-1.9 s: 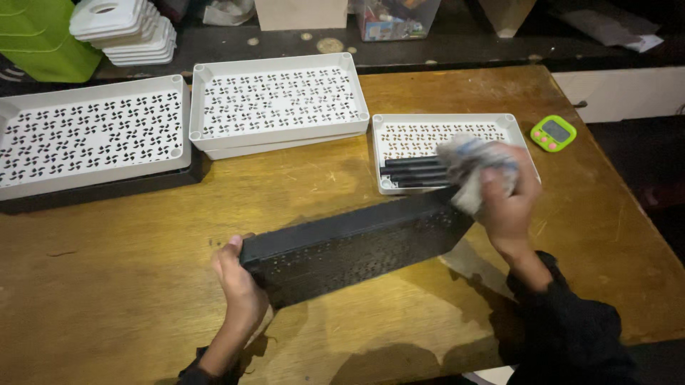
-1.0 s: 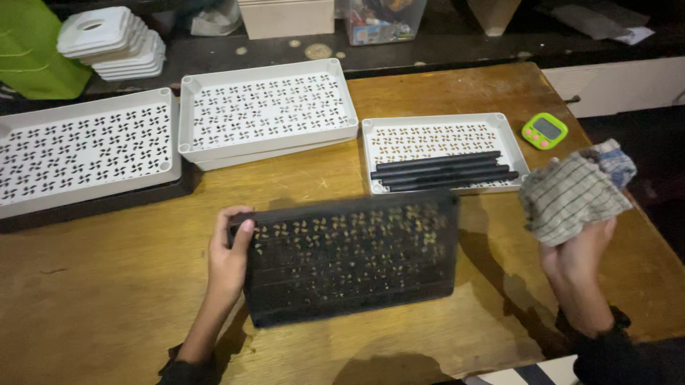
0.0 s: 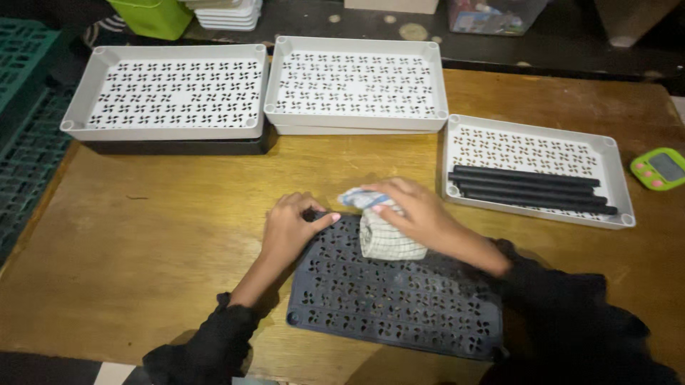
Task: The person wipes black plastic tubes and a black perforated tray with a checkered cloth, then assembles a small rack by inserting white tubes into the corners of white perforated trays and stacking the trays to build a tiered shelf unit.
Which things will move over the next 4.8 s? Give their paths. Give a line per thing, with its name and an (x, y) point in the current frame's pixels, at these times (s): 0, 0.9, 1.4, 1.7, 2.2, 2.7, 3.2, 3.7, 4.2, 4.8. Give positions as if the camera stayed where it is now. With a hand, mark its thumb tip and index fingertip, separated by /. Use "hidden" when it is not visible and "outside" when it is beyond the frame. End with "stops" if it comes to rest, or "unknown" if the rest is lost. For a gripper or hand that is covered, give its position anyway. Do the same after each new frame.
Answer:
black perforated tray: (398, 291) (401, 269) (401, 270) (403, 270) (400, 271) (402, 271) (407, 263) (411, 257) (412, 270) (389, 267)
checkered cloth: (385, 227) (333, 214) (398, 210) (354, 226) (454, 268) (464, 271) (511, 257) (337, 302) (483, 301) (306, 213)
left hand: (334, 219)/(316, 215) (330, 215)/(334, 213) (340, 217)/(345, 212) (340, 214)/(348, 202) (351, 224)/(351, 209) (357, 224)/(354, 207) (367, 232)/(351, 206) (366, 232)/(353, 206) (359, 227)/(356, 216) (382, 323)/(396, 291)
right hand: (376, 212)/(365, 189) (331, 241)/(317, 212) (404, 239)/(396, 202) (367, 254)/(364, 214) (468, 312)/(444, 276) (464, 297)/(462, 270) (512, 267)/(509, 241) (338, 351)/(323, 333) (483, 335)/(475, 307) (304, 212)/(292, 199)

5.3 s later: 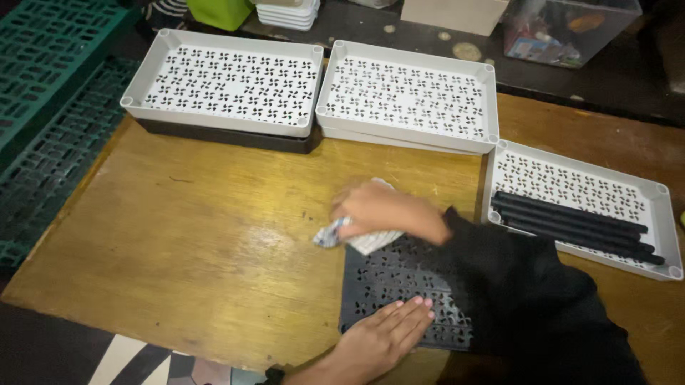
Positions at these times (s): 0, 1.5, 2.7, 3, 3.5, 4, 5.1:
black perforated tray: (417, 291) (439, 283) (426, 284) (431, 275) (434, 273) (437, 278) (461, 262)
checkered cloth: (359, 230) outside stops
black plastic tube: (572, 212) (572, 212) (572, 212) (572, 212) (572, 212) (572, 212) (565, 163)
left hand: (404, 341)/(423, 313) (330, 284)/(352, 234) (338, 249)/(335, 230) (346, 234)/(342, 219) (352, 232)/(350, 214) (354, 232)/(350, 216) (374, 198)/(377, 176)
right hand: (332, 248)/(332, 232) (551, 321)/(529, 287) (524, 271)/(530, 274) (531, 267)/(541, 272) (596, 269)/(595, 254) (590, 266)/(589, 247) (532, 155)/(536, 145)

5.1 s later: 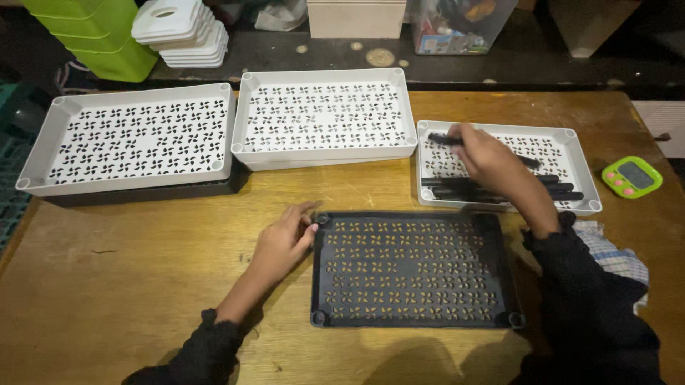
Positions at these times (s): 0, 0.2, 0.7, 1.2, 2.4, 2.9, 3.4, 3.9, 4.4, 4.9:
black perforated tray: (412, 269) (412, 269) (403, 274) (401, 272) (400, 271) (404, 269) (401, 269) (405, 269) (370, 270) (364, 268)
black plastic tube: (484, 151) (471, 126) (361, 173) (364, 163) (305, 182) (303, 176) (261, 162) stops
black plastic tube: (487, 181) (487, 181) (487, 181) (487, 181) (487, 181) (487, 181) (487, 181) (498, 172) (584, 139) (536, 163)
left hand: (314, 227)/(314, 204) (318, 227)/(319, 216) (320, 227)/(323, 220) (323, 230)/(324, 221) (327, 228)/(318, 221) (326, 228)/(317, 214) (319, 233)/(301, 225) (442, 351)/(452, 302) (388, 333)/(411, 304) (383, 338)/(406, 303)
right hand: (453, 150)/(455, 139) (473, 117)/(481, 100) (376, 125)/(377, 155) (391, 117)/(391, 147) (302, 163)/(332, 176) (287, 150)/(298, 168) (429, 173)/(425, 165) (463, 178)/(456, 164) (567, 152)/(576, 129) (542, 140)/(541, 169)

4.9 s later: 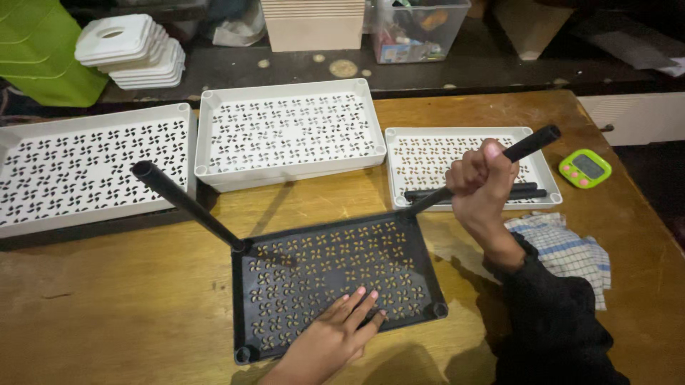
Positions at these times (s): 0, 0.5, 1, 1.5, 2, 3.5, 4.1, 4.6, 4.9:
black perforated tray: (335, 283) (334, 282) (330, 282) (329, 275) (322, 274) stops
black plastic tube: (482, 171) (433, 161) stops
black plastic tube: (471, 190) (471, 190) (471, 190) (477, 189) (528, 179) (483, 293) (478, 283) stops
black plastic tube: (479, 197) (479, 197) (479, 197) (479, 197) (479, 197) (479, 197) (479, 197) (476, 163) (441, 203)
left hand: (359, 352)/(379, 314) (359, 346)/(375, 311) (361, 341)/(374, 309) (352, 334)/(370, 307) (354, 328)/(365, 305) (362, 321)/(373, 297) (369, 320)/(373, 295) (362, 327)/(361, 297) (214, 251)/(212, 239)
right hand: (488, 147)/(491, 174) (420, 151)/(441, 166) (433, 177)/(407, 165) (423, 197)/(419, 191) (568, 154)/(556, 163) (481, 290)/(506, 312) (435, 207)/(428, 186) (462, 176)/(462, 169) unknown

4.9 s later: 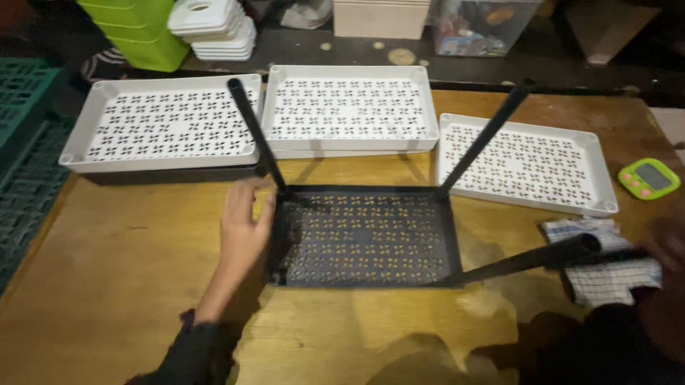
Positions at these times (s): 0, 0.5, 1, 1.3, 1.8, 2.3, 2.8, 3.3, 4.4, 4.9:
black perforated tray: (362, 236) (364, 229) (373, 232) (368, 231) (375, 227) (387, 239) (404, 237) (408, 234) (413, 276) (413, 276)
white perforated tray: (521, 165) (521, 165) (521, 165) (521, 165) (521, 165) (521, 165) (505, 149) (530, 73) (462, 124) (481, 123)
black plastic tube: (494, 178) (346, 281) (206, 266) (176, 276) (225, 243) (307, 278) stops
left hand: (271, 202)/(270, 192) (286, 193)/(284, 182) (282, 193)/(282, 180) (294, 222)/(285, 201) (275, 194)/(285, 179) (303, 195)/(302, 185) (321, 188)/(320, 179) (323, 187)/(324, 179) (250, 151)/(281, 100) (298, 216)/(313, 139)

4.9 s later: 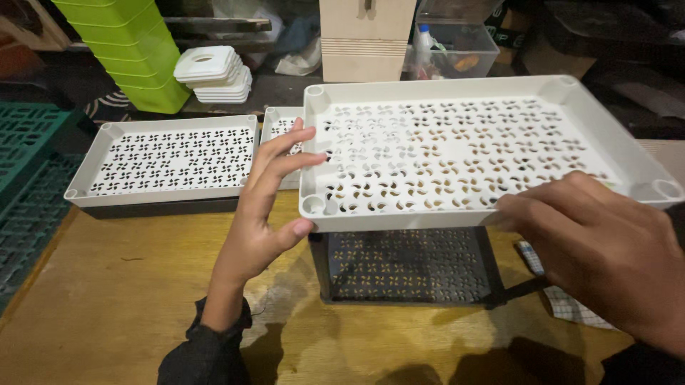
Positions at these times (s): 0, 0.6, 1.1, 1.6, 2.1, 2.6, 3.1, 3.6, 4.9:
black perforated tray: (407, 265) (407, 265) (407, 265) (407, 265) (407, 265) (407, 265) (407, 265) (438, 251) (478, 271)
white perforated tray: (460, 152) (468, 157) (463, 163) (470, 166) (476, 170) (471, 171) (486, 173) (545, 188) (582, 131)
black plastic tube: (519, 291) (519, 291) (519, 291) (519, 291) (519, 291) (519, 291) (519, 291) (596, 345) (420, 241)
black plastic tube: (321, 267) (321, 267) (321, 267) (321, 267) (321, 267) (321, 267) (321, 267) (389, 220) hidden
left hand: (316, 222)/(324, 163) (322, 231)/(322, 203) (315, 236)/(317, 205) (316, 236)/(320, 205) (333, 113)/(359, 106) (326, 112)/(348, 100) (550, 292)/(564, 232) (563, 281)/(591, 273) (425, 241)/(444, 214)
right hand: (517, 235)/(507, 215) (517, 244)/(508, 220) (515, 255)/(497, 221) (514, 261)/(503, 229) (490, 251)/(508, 232) (511, 246)/(519, 224) (672, 252)/(620, 223) outside (577, 259)/(609, 239)

